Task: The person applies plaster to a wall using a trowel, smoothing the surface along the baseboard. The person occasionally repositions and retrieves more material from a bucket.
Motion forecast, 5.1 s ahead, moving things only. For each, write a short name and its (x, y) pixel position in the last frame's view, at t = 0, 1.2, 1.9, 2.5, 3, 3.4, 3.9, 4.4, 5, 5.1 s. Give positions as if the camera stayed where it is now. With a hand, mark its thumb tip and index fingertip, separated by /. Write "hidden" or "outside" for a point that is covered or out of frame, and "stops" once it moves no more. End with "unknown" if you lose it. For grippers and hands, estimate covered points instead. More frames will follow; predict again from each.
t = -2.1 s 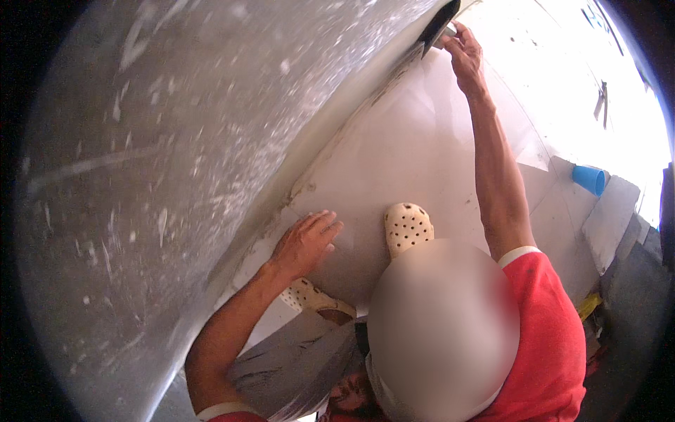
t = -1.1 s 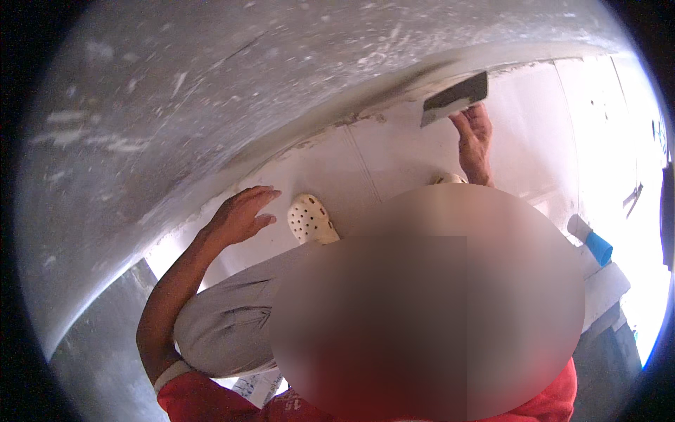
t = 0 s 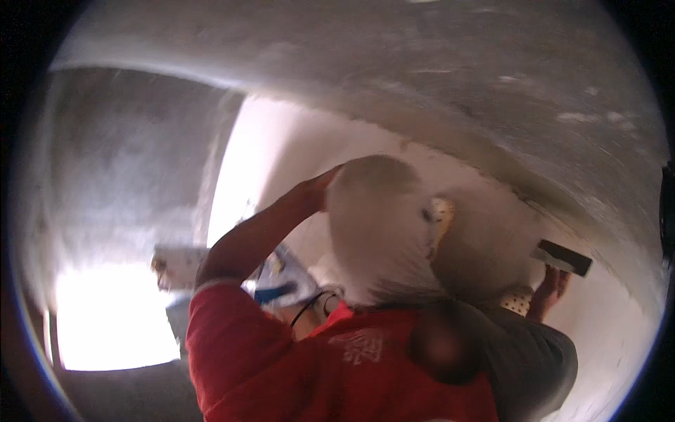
steel plastering trowel: (562, 258) (505, 411) outside outside hidden hidden hidden hidden outside outside
left hand: (383, 225)/(391, 206) (537, 351)/(526, 339) (560, 410)/(560, 400) unknown
right hand: (553, 266)/(562, 253) (499, 410)/(507, 410) outside outside (341, 366)/(339, 360) outside outside outside stops

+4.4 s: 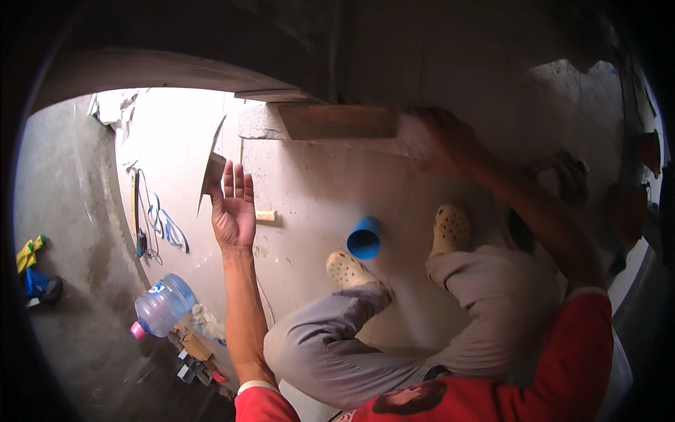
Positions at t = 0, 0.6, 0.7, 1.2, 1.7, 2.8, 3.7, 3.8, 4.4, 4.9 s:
steel plastering trowel: (212, 169) (270, 172) (273, 165) (249, 174) (209, 183) (177, 220) (208, 206) (219, 209) (300, 114) outside
broken concrete block with tile piece: (337, 124) (336, 127) (335, 128) (272, 156) (236, 168) (252, 172) stops
orange plaster bucket with tools: (538, 206) (538, 206) (538, 206) (538, 206) (538, 206) (538, 206) (538, 197) (549, 188) (598, 171) (612, 171)
left hand: (209, 188)/(219, 168) (258, 197)/(270, 168) (262, 192)/(273, 162) (241, 201)/(253, 171) (208, 205)/(222, 178) (186, 243)/(182, 208) (211, 252)/(207, 215) (218, 258)/(213, 217) (308, 147)/(318, 93) (444, 9)/(441, 3)
right hand: (421, 170)/(412, 111) (418, 162)/(413, 107) (417, 166)/(416, 111) (336, 194)/(337, 142) (280, 207)/(287, 158) (472, 150)/(476, 107) (575, 149)/(569, 158) (584, 146)/(577, 154) (613, 188)/(616, 183) (631, 196)/(631, 192)

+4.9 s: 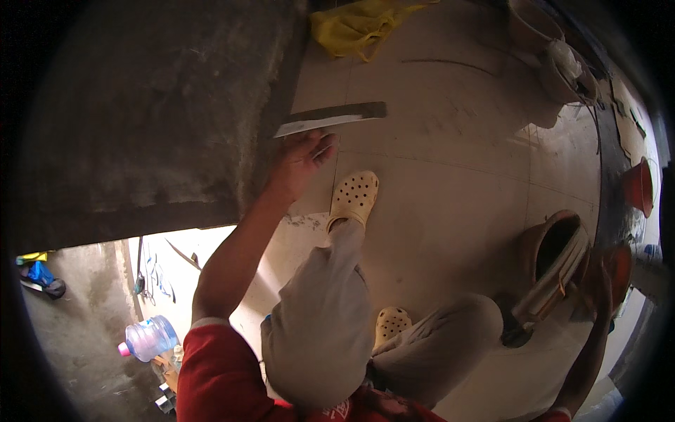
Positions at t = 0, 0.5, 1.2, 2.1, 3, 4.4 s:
steel plastering trowel: (330, 118) (366, 68) outside (254, 40) (278, 16) (279, 131)
cardboard box of clothes: hidden outside outside outside (508, 16) outside
yellow bag: (356, 28) (356, 28) (356, 28) (356, 28) (356, 28) (428, 45)
left hand: (313, 139)/(316, 131) (352, 72)/(357, 72) (295, 6)/(298, 3) (239, 42)/(240, 43) (268, 19)/(269, 20) (286, 142)/(272, 142)
right hand: (607, 265)/(608, 257) (622, 269)/(625, 260) (499, 62)/(503, 48) outside (552, 18)/(545, 5) (443, 76)/(425, 60)

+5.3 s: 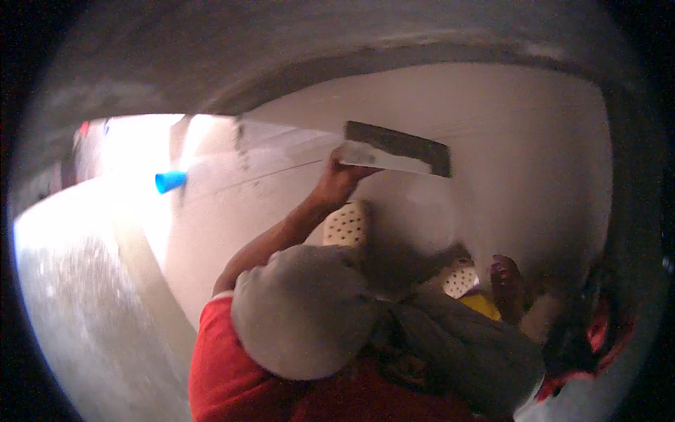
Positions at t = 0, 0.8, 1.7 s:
steel plastering trowel: (397, 151) (152, 179) (145, 123)
left hand: (376, 169)/(380, 155) (155, 192)/(149, 186) (147, 122)/(145, 117)
right hand: (492, 273)/(498, 259) (525, 168)/(520, 153) (550, 185)/(546, 177)

